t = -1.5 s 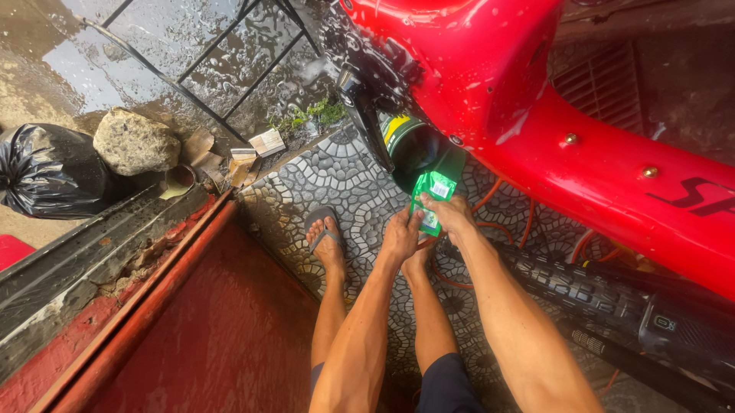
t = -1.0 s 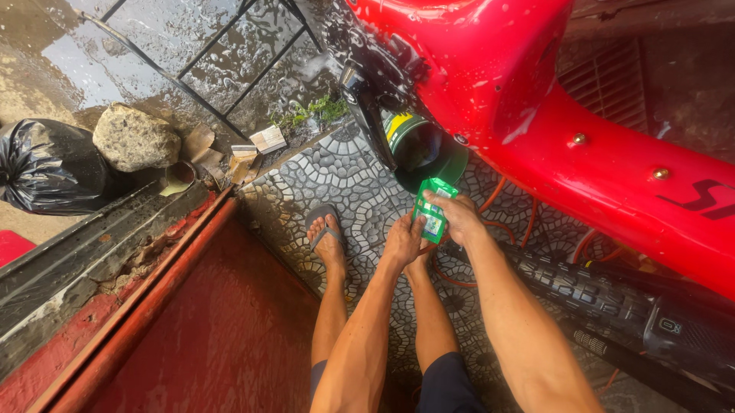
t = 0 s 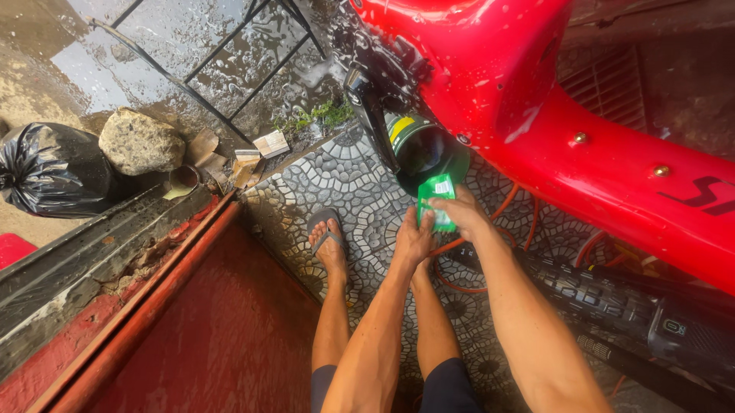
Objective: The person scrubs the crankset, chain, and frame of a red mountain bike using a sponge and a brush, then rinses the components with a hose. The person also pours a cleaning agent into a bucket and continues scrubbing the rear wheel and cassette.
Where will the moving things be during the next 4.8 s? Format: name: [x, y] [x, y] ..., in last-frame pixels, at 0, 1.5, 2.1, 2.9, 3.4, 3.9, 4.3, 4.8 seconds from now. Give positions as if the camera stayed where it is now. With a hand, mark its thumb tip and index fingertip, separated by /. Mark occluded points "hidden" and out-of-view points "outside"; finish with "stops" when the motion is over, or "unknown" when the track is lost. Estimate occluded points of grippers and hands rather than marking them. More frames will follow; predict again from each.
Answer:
orange water hose: [446, 247] [409, 196] [409, 195] [425, 205] [427, 213] [441, 204] [403, 263] [399, 262]
yellow-green sponge: hidden hidden [442, 151] [439, 168] hidden hidden hidden hidden
left hand: [428, 211]/[424, 208] [405, 203]/[409, 203] [405, 203]/[407, 200] [422, 216]/[421, 211] [426, 222]/[428, 214] [434, 222]/[426, 202] [377, 186]/[379, 178] [328, 154]/[366, 178]
right hand: [435, 193]/[436, 187] [415, 163]/[423, 154] [441, 160]/[443, 157] [445, 145]/[446, 157] [436, 172]/[442, 172] [438, 186]/[448, 177] [392, 267]/[397, 249] [392, 275]/[390, 251]

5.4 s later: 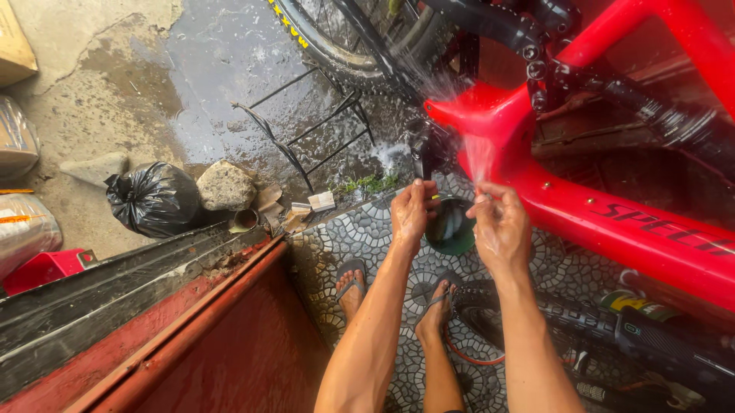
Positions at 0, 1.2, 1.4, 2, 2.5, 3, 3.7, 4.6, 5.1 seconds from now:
orange water hose: [482, 195] [541, 208] [523, 205] [549, 208] [599, 263] [675, 214] [433, 216] [423, 238] [427, 237]
left hand: [420, 181]/[435, 185] [492, 200]/[518, 203] [491, 197]/[521, 205] [532, 237]/[539, 249] [598, 295]/[583, 323] [669, 248]/[657, 250] [420, 231]/[422, 247] [422, 245]/[418, 256] [424, 247]/[421, 257]
right hand: [474, 200]/[476, 191] [550, 173]/[551, 159] [530, 160]/[531, 147] [584, 164]/[574, 151] [604, 119]/[580, 122] [694, 227]/[672, 197] [448, 235]/[445, 232] [426, 222]/[427, 220] [433, 233]/[433, 233]

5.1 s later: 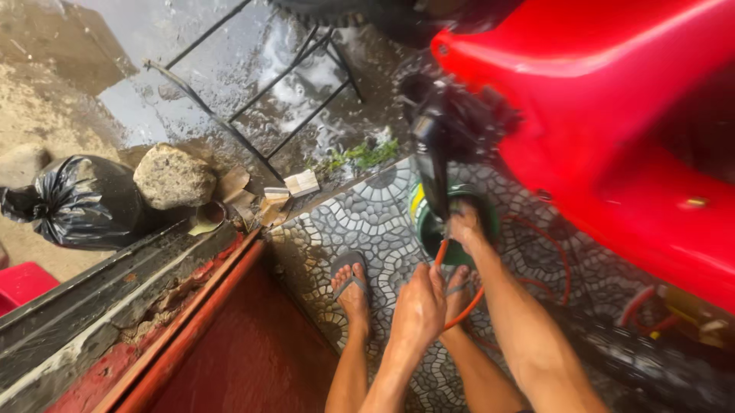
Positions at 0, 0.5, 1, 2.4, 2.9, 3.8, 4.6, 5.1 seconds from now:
orange water hose: [441, 252] [461, 291] [425, 269] [712, 273] [460, 225] hidden outside hidden
left hand: [437, 270]/[433, 282] [460, 307]/[453, 319] [419, 284]/[415, 297] outside/[688, 298] [447, 293]/[458, 258] unknown
right hand: [446, 214]/[446, 213] [464, 217]/[471, 231] [433, 224]/[439, 222] unknown

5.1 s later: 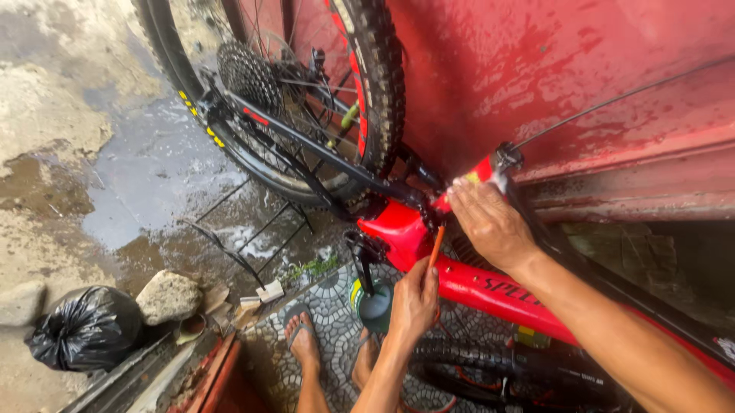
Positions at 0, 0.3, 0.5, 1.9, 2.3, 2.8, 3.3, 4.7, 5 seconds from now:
orange water hose: [436, 245] [437, 247] [432, 246] [415, 250] [410, 248] [401, 246] [417, 258] [394, 239] [388, 243]
yellow-green sponge: [471, 180] [475, 179] [481, 186] [411, 164] [409, 168] [406, 178] [387, 200] [401, 171] [408, 163]
left hand: [432, 268]/[431, 258] [432, 265]/[431, 255] [428, 265]/[426, 254] [410, 269]/[408, 260] [407, 268]/[406, 259] [397, 267]/[397, 257] [413, 273]/[412, 264] [390, 264]/[391, 256] [384, 267]/[384, 258]
right hand: [470, 205]/[458, 182] [472, 196]/[458, 174] [475, 206]/[462, 182] [432, 167]/[424, 164] [425, 184]/[430, 186] [411, 187]/[423, 173] [404, 209]/[402, 208] [412, 179]/[410, 175] [428, 157]/[407, 156]

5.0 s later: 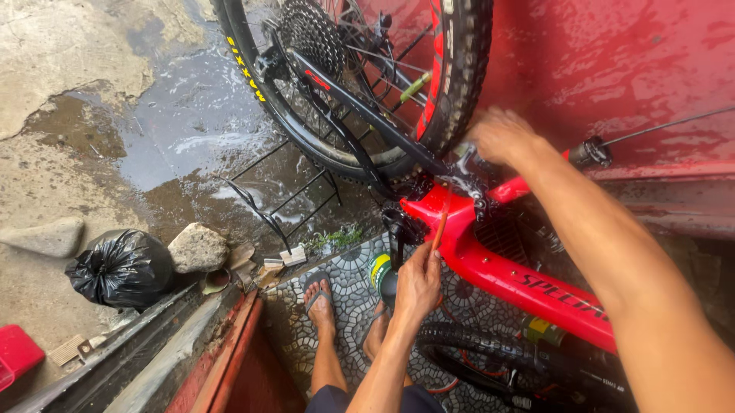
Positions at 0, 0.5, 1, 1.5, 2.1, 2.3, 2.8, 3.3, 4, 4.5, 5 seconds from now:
orange water hose: [441, 227] [455, 234] [438, 236] [450, 243] [464, 243] [454, 250] [460, 247] [463, 251] stops
yellow-green sponge: [467, 147] [480, 170] [510, 156] [490, 175] [475, 198] [473, 193] [489, 202] [509, 200] [492, 208] [481, 213] [479, 225]
left hand: [436, 250]/[434, 242] [449, 254]/[448, 245] [435, 255]/[433, 246] [445, 264]/[443, 255] [456, 265]/[453, 256] [451, 270]/[448, 261] [454, 267]/[452, 256] [459, 270]/[456, 260] [455, 270]/[452, 260] [456, 271]/[454, 265] [454, 275]/[452, 268]
right hand: [491, 144]/[467, 139] [498, 183]/[487, 174] [527, 158]/[529, 156] [496, 194]/[498, 183] [479, 216]/[475, 213] [475, 210]/[473, 208] [478, 211]/[502, 193] [497, 206]/[501, 195] [504, 215]/[501, 202] [480, 222]/[476, 212] [473, 231]/[475, 219]

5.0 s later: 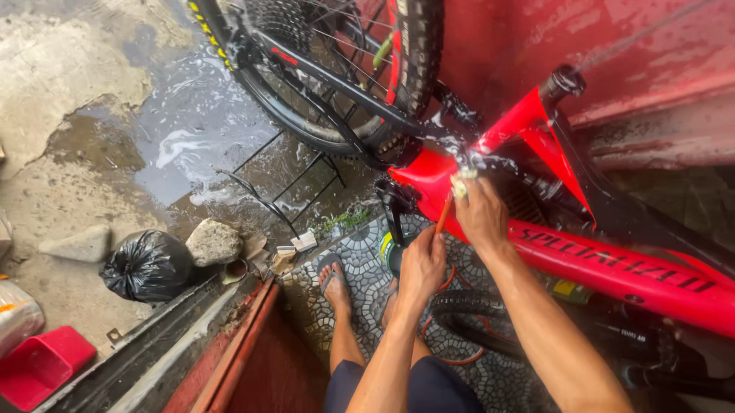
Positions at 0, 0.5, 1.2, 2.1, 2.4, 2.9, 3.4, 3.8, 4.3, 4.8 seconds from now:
orange water hose: [444, 215] [473, 199] [464, 198] [507, 218] [509, 222] [530, 235] [520, 224] [531, 215] [519, 206] [626, 232]
yellow-green sponge: [463, 181] [484, 171] [556, 187] [571, 205] [549, 198] [569, 239] [547, 196] [596, 201] [589, 154] outside
left hand: [439, 234]/[439, 229] [467, 222]/[465, 212] [462, 215]/[457, 212] [501, 233]/[496, 224] [503, 241]/[499, 231] [519, 253]/[515, 246] [511, 241]/[507, 235] [521, 235]/[517, 227] [510, 225]/[505, 217] [615, 251]/[603, 240]
right hand: [457, 188]/[458, 176] [484, 186]/[494, 175] [532, 200]/[533, 182] [562, 231]/[569, 219] [563, 235]/[558, 209] [573, 240]/[576, 238] [566, 213]/[563, 206] [581, 210]/[604, 200] [584, 180]/[602, 159] outside

